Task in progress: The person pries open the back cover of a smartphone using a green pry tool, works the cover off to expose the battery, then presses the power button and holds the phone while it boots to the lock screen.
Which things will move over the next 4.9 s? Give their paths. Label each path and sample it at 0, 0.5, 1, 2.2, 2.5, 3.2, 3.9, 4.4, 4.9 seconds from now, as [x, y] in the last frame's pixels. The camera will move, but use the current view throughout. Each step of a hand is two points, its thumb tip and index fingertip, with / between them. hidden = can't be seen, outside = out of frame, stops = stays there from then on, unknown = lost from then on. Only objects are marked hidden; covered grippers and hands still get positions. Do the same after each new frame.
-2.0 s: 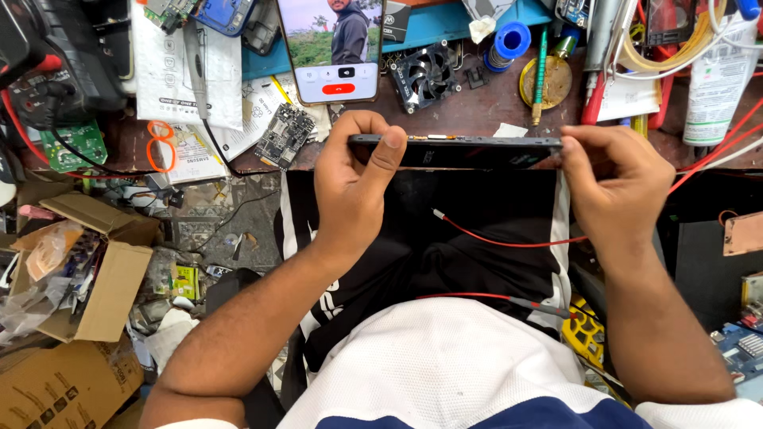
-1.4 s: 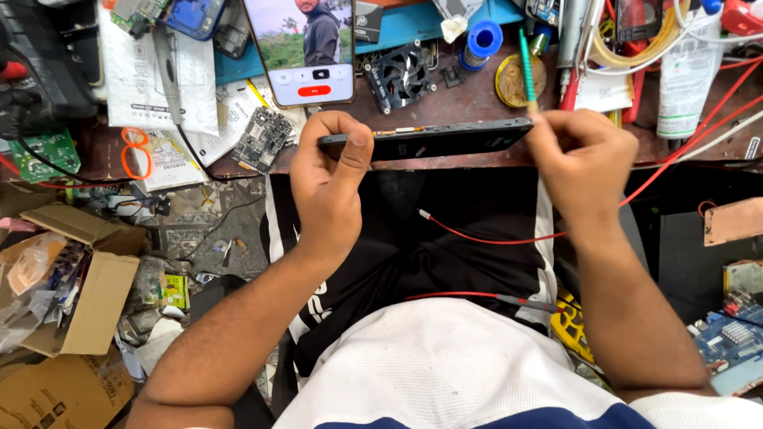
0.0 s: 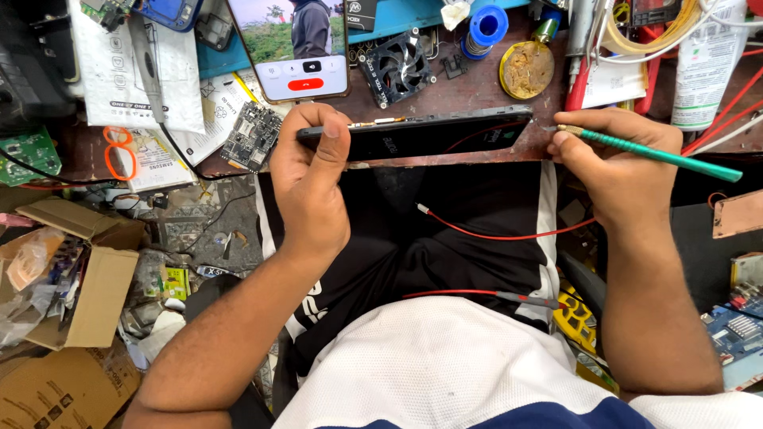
green pry tool: [650, 153] [635, 153] [645, 146] [652, 142] [656, 141] [645, 172] [610, 159] [609, 156] [612, 148]
left hand: [332, 126]/[339, 130] [337, 124]/[342, 128] [337, 125]/[342, 129] [340, 124]/[345, 135] [338, 122]/[344, 134] [335, 121]/[344, 135] [300, 117]/[318, 124] [306, 119]/[324, 124] [310, 120]/[328, 127]
right hand: [562, 135]/[561, 116] [552, 138]/[555, 116] [558, 126]/[561, 111] [563, 119]/[563, 109] [562, 120]/[565, 118] [566, 140]/[572, 120] [537, 142]/[544, 127] [536, 141]/[543, 128] [538, 137]/[545, 122]

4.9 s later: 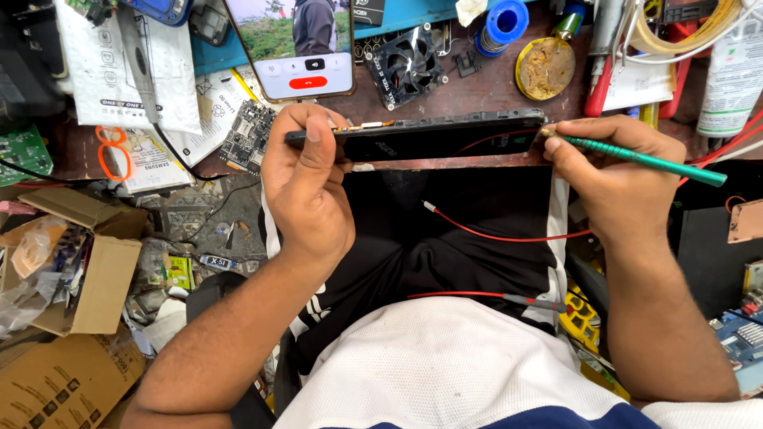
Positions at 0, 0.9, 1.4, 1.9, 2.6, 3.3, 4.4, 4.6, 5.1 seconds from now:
green pry tool: [634, 156] [631, 160] [636, 157] [636, 156] [637, 157] [628, 165] [541, 213] [546, 220] [544, 207]
right hand: [554, 141]/[562, 125] [553, 140]/[561, 131] [556, 138]/[563, 124] [555, 137]/[565, 123] [556, 136]/[565, 127] [551, 139]/[561, 134] [513, 165]/[523, 157] [520, 167]/[528, 160] [515, 160]/[526, 154]

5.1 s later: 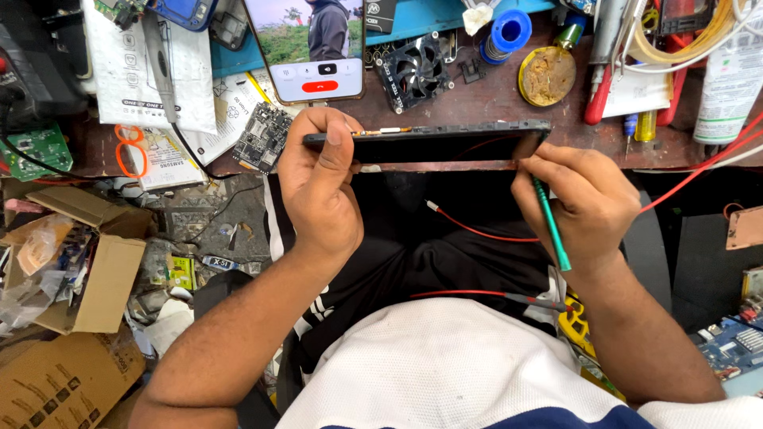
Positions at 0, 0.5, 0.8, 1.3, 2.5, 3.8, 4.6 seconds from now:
green pry tool: [546, 209] [556, 210] [551, 212] [573, 213] [576, 200] [574, 198] [583, 204]
right hand: [518, 163]/[529, 157] [526, 164]/[536, 159] [520, 169]/[533, 164] [534, 166]/[544, 165] [539, 156]/[546, 154] stops

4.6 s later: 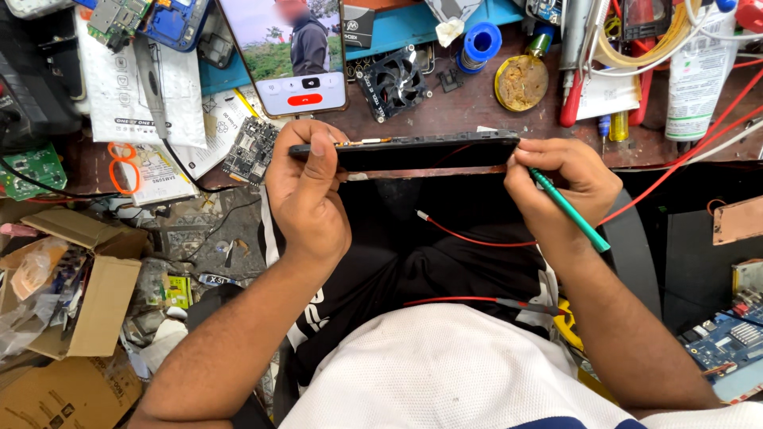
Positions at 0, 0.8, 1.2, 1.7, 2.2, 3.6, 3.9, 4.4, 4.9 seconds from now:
black smartphone with exposed battery: [405, 153] [405, 152] [405, 152] [405, 152] [404, 150] [409, 154] [419, 162] [458, 220] [458, 226]
green pry tool: [563, 203] [563, 196] [566, 198] [570, 197] [578, 193] [634, 182] [641, 189] [660, 71] [630, 49]
left hand: [315, 139]/[332, 142] [313, 138]/[331, 141] [314, 138]/[331, 141] [313, 138]/[331, 141] [312, 134]/[330, 145] [320, 139]/[336, 144] [338, 149]/[346, 154] [451, 285]/[417, 241] [462, 294]/[424, 256]
right hand: [516, 157]/[523, 155] [519, 156]/[522, 156] [517, 160]/[522, 156] [517, 157]/[524, 153] [523, 155]/[531, 153] [572, 134]/[578, 136] [575, 135]/[594, 123] [614, 112]/[637, 77] [610, 100]/[634, 68]

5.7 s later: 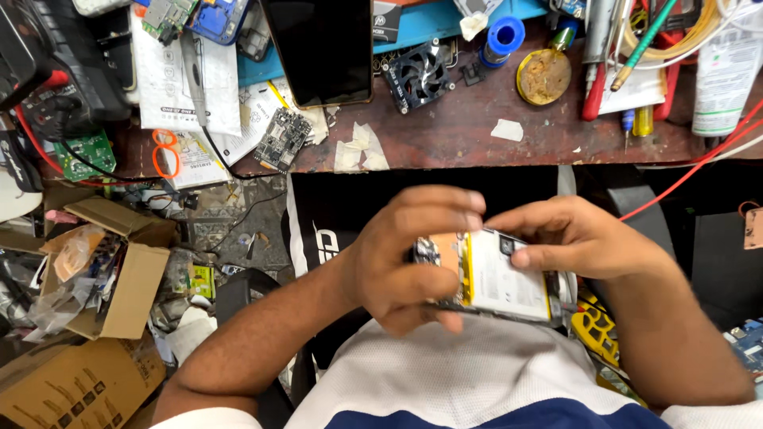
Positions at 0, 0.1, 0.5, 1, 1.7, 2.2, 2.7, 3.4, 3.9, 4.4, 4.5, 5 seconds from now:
black smartphone with exposed battery: [489, 274] [486, 244] [474, 182] [508, 198] [503, 193] [508, 211] [518, 209] [512, 213] [502, 209] [503, 212] [503, 212] [509, 211]
left hand: [469, 331]/[450, 278] [461, 283]/[453, 214] [472, 203]/[466, 157] [493, 228]/[500, 182] [483, 225]/[493, 178] [491, 238]/[497, 191] [496, 248]/[508, 196] [496, 252]/[505, 200] [486, 230]/[496, 183] [489, 236]/[499, 183] [489, 238]/[498, 183] [490, 232]/[499, 184]
right hand: [517, 259]/[486, 231] [518, 242]/[491, 211] [510, 206]/[516, 183] [528, 196]/[538, 190] [526, 193]/[534, 189] [531, 207]/[572, 123] [511, 216]/[558, 135] [510, 216]/[567, 156] [551, 204]/[531, 167] [538, 193]/[525, 172] [539, 196]/[523, 176] [545, 193]/[532, 173]

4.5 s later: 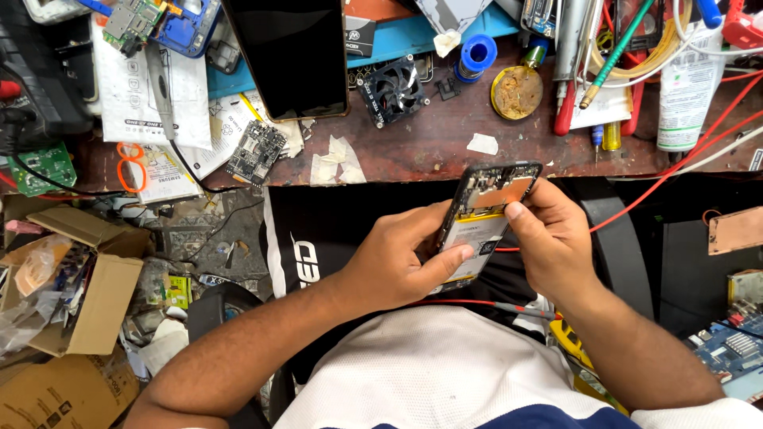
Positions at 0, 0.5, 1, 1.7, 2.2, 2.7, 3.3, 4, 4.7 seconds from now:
black smartphone with exposed battery: [479, 226] [485, 224] [487, 225] [486, 227] [466, 190] [450, 176] [461, 182] [464, 179] [463, 176]
left hand: [465, 254]/[473, 198] [466, 247]/[474, 199] [442, 237]/[471, 206] [448, 243]/[470, 205] [443, 227]/[448, 175] [432, 212]/[431, 155] [438, 231]/[430, 172] [437, 231]/[426, 166] [436, 227]/[424, 165]
right hand: [514, 209]/[498, 190] [520, 207]/[507, 187] [521, 205]/[510, 189] [519, 209]/[511, 183] [521, 206]/[479, 192] [496, 267]/[463, 201] [482, 266]/[463, 214] [497, 259]/[471, 215] [489, 257]/[468, 216]

